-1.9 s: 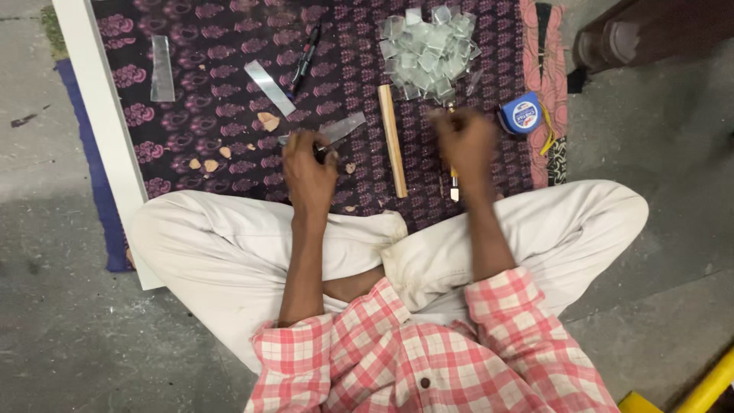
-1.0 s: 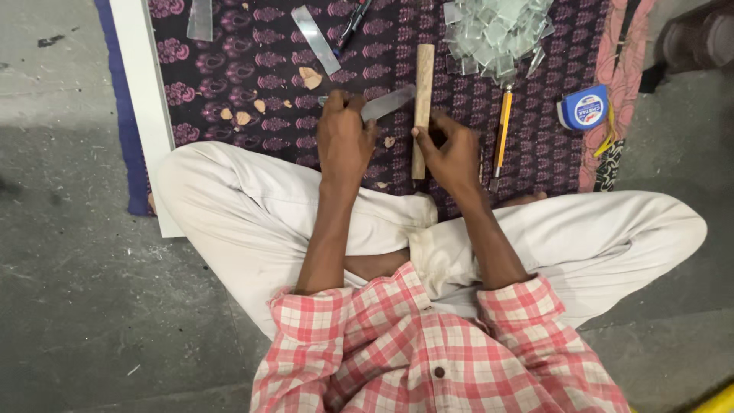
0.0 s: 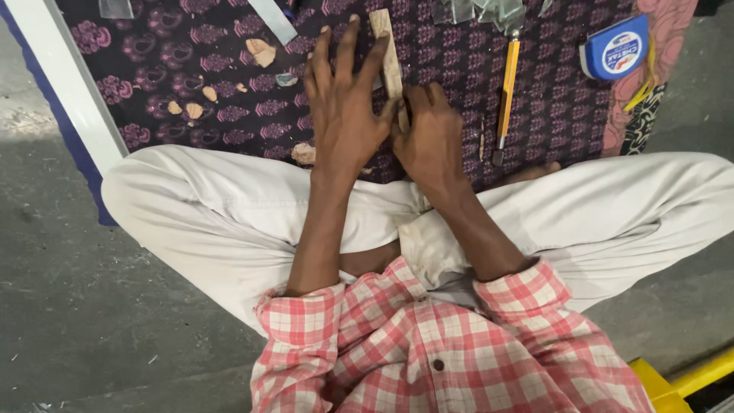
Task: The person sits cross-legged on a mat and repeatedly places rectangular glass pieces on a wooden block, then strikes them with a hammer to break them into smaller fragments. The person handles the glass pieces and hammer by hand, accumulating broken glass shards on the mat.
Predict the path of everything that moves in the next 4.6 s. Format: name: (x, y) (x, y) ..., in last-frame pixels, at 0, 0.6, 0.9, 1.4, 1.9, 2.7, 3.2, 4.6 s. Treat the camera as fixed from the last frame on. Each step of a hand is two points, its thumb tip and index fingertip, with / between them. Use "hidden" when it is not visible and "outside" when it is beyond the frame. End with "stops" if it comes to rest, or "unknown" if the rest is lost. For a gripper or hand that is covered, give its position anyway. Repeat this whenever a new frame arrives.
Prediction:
flat wooden stick: (392, 78) (337, 99) (331, 99) (334, 110) (334, 114) (341, 109) (337, 114) (342, 103)
yellow glass cutter with metal ball end: (508, 92) (508, 92) (508, 92) (508, 92) (459, 150) (391, 136) (420, 128) (399, 130)
clear glass strip: (354, 89) (348, 90) (338, 91) (335, 83) stops
left hand: (392, 100)/(381, 38) (341, 124)/(313, 55) (337, 123)/(319, 59) (336, 121)/(314, 65) (338, 125)/(314, 70) (339, 117)/(326, 77) (339, 121)/(320, 78) (342, 108)/(329, 86)
right hand: (401, 113)/(405, 96) (342, 137)/(351, 123) (341, 137)/(346, 122) (448, 109)/(480, 105) (420, 135)/(426, 127) (344, 105)/(338, 85) (366, 100)/(361, 82) (354, 107)/(353, 101)

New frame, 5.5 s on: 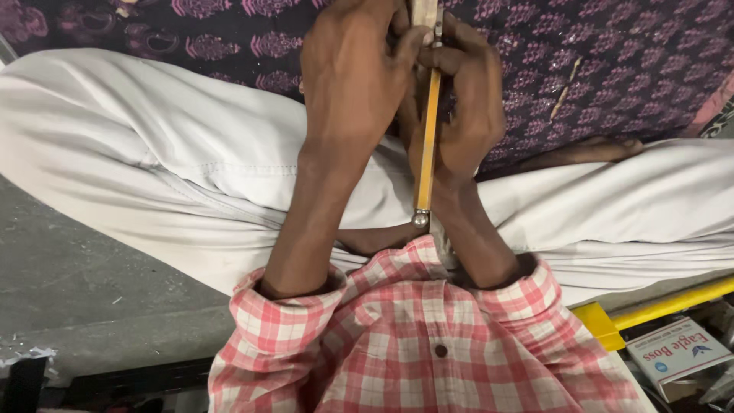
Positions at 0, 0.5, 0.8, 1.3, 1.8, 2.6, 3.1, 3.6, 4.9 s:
flat wooden stick: (423, 23) (427, 22) (429, 27) (418, 20) outside outside outside (414, 1) (579, 36)
yellow glass cutter with metal ball end: (430, 126) (510, 95) (519, 79) (490, 91) (425, 95) (429, 134) (436, 128) (480, 72) (525, 151)
clear glass strip: outside outside outside outside outside outside outside outside (361, 48)
left hand: (425, 22)/(403, 12) (424, 17)/outside (420, 26)/outside (409, 19)/outside (401, 28)/outside (373, 36)/outside (407, 40)/outside (400, 31)/outside (332, 25)/outside
right hand: (401, 64)/(433, 52) (458, 26)/(478, 9) (457, 1)/(474, 4) (435, 10)/(449, 10) (392, 51)/(405, 36) (406, 77)/(421, 54) (402, 64)/(425, 50) (439, 5)/outside (545, 86)/(574, 79)

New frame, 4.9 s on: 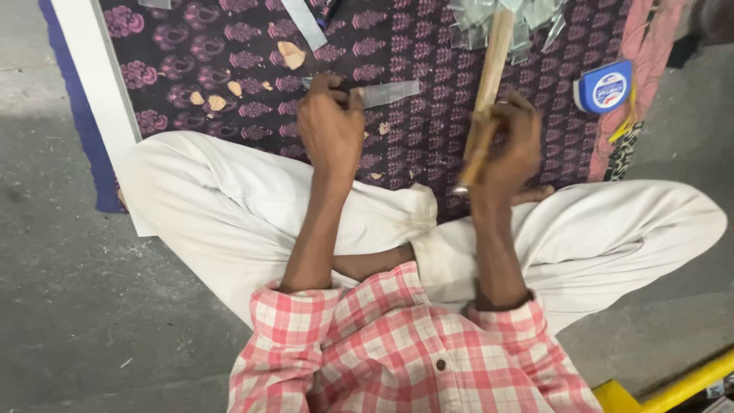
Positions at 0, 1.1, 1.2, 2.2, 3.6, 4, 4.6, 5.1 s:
flat wooden stick: (490, 86) (474, 81) stops
yellow glass cutter with metal ball end: (477, 151) (431, 146) (427, 148) (424, 140) (434, 154) (459, 136) (469, 114) (493, 108)
clear glass strip: (376, 94) (371, 95) (372, 95) (369, 99) (384, 90) (386, 89) (464, 98) (470, 94)
left hand: (355, 94)/(338, 80) (364, 93)/(368, 93) (364, 93)/(369, 92) (370, 82)/(368, 79) (369, 95)/(342, 57) (381, 95)/(367, 64) (430, 99)/(436, 67) (428, 92)/(429, 79)
right hand: (479, 112)/(493, 106) (435, 169)/(423, 153) (434, 169)/(422, 154) (427, 165)/(416, 150) (434, 173)/(440, 144) (463, 164)/(461, 142) (472, 145)/(462, 127) (493, 142)/(477, 123)

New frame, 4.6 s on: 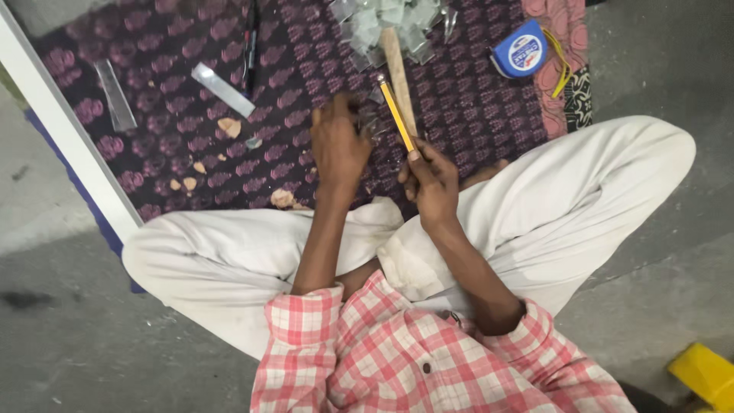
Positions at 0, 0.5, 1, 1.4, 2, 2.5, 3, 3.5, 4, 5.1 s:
flat wooden stick: (399, 83) (399, 83) (399, 83) (399, 83) (399, 83) (399, 83) (399, 83) (399, 83) (399, 83) (412, 110)
yellow glass cutter with metal ball end: (401, 126) (412, 115) (414, 115) (414, 117) (413, 112) (413, 117) (416, 120) (409, 128) (414, 131) (484, 94)
clear glass strip: (365, 124) (362, 118) (361, 117) (369, 126) (374, 105) hidden hidden hidden hidden hidden
clear glass strip: (115, 95) (115, 95) (115, 95) (115, 95) (115, 95) (115, 95) (115, 95) (115, 95) (100, 111) (315, 148)
small square glass piece: (374, 126) (374, 126) (374, 126) (373, 131) (380, 110) hidden hidden hidden hidden hidden
left hand: (365, 127)/(356, 101) (359, 122)/(358, 111) (353, 113)/(354, 112) (370, 129)/(363, 124) (381, 103)/(376, 96) (380, 100)/(366, 93) (330, 44)/(294, 16) (192, 70)/(176, 74) (121, 119)/(92, 119) (302, 138)/(318, 119)
right hand: (413, 152)/(403, 138) (428, 143)/(411, 131) (429, 145)/(413, 133) (430, 144)/(414, 132) (432, 138)/(413, 128) (430, 143)/(414, 132) (428, 143)/(412, 131) (419, 152)/(404, 140) (418, 155)/(405, 146) (410, 148)/(426, 134)

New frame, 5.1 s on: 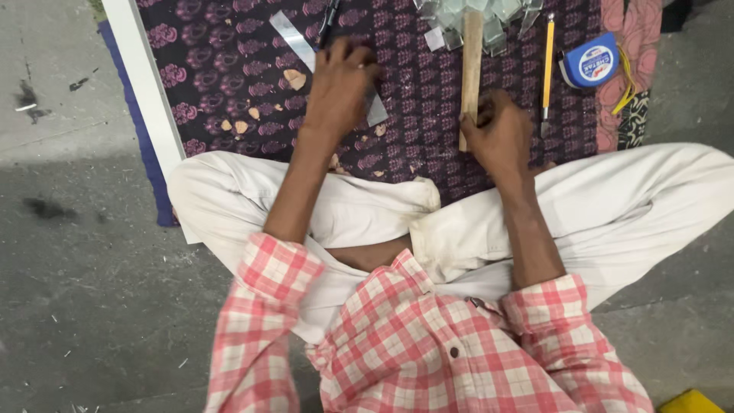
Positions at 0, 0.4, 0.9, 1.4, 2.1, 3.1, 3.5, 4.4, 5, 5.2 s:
flat wooden stick: (470, 80) (471, 85) (443, 105) (392, 114) (389, 115) (395, 124) stops
yellow glass cutter with metal ball end: (547, 69) (547, 69) (547, 69) (547, 69) (547, 69) (547, 69) (550, 84) (435, 98) (434, 141) (433, 143)
clear glass strip: (369, 99) (365, 122) (394, 127) (378, 118) (387, 108) hidden hidden hidden hidden hidden
left hand: (358, 89)/(378, 72) (359, 112)/(362, 102) (391, 157)/(377, 148) (392, 132)/(352, 95) (403, 135)/(371, 88) (406, 142)/(378, 93) (407, 144)/(381, 97) (406, 148)/(377, 102) (403, 143)/(376, 96) (402, 142)/(379, 100)
right hand: (462, 117)/(480, 106) (467, 121)/(478, 111) (441, 141)/(450, 128) (410, 145)/(410, 124) (406, 146)/(409, 129) (461, 119)/(463, 102) (537, 97)/(550, 93) (421, 131)/(434, 104) (414, 135)/(420, 124) (417, 133)/(418, 122)

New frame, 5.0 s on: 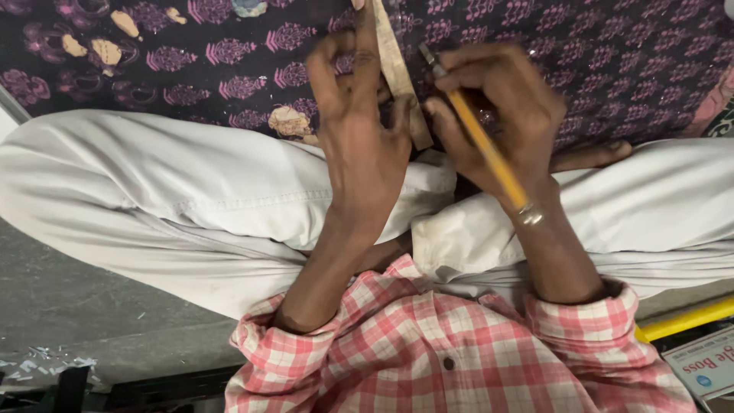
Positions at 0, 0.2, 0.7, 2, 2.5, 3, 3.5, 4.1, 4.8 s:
flat wooden stick: (395, 67) (396, 64) (390, 62) (386, 38) (386, 35) (395, 44) (395, 41) (387, 30) (385, 42)
yellow glass cutter with metal ball end: (479, 135) (475, 137) (460, 102) (436, 72) (425, 68) (463, 104) (441, 87) (433, 69) (449, 105)
left hand: (403, 96)/(368, 4) (401, 93)/(372, 13) (406, 75)/(368, 23) (403, 60)/(355, 15) (392, 65)/(364, 19) (410, 73)/(364, 10) (398, 68)/(369, 16) (396, 67)/(364, 6) (393, 76)/(364, 24)
right hand: (432, 98)/(451, 83) (438, 94)/(448, 77) (413, 64)/(419, 25) (413, 52)/(415, 21) (413, 51)/(406, 17) (427, 74)/(426, 51) (409, 43)/(417, 11) (415, 43)/(411, 13) (403, 47)/(406, 17)

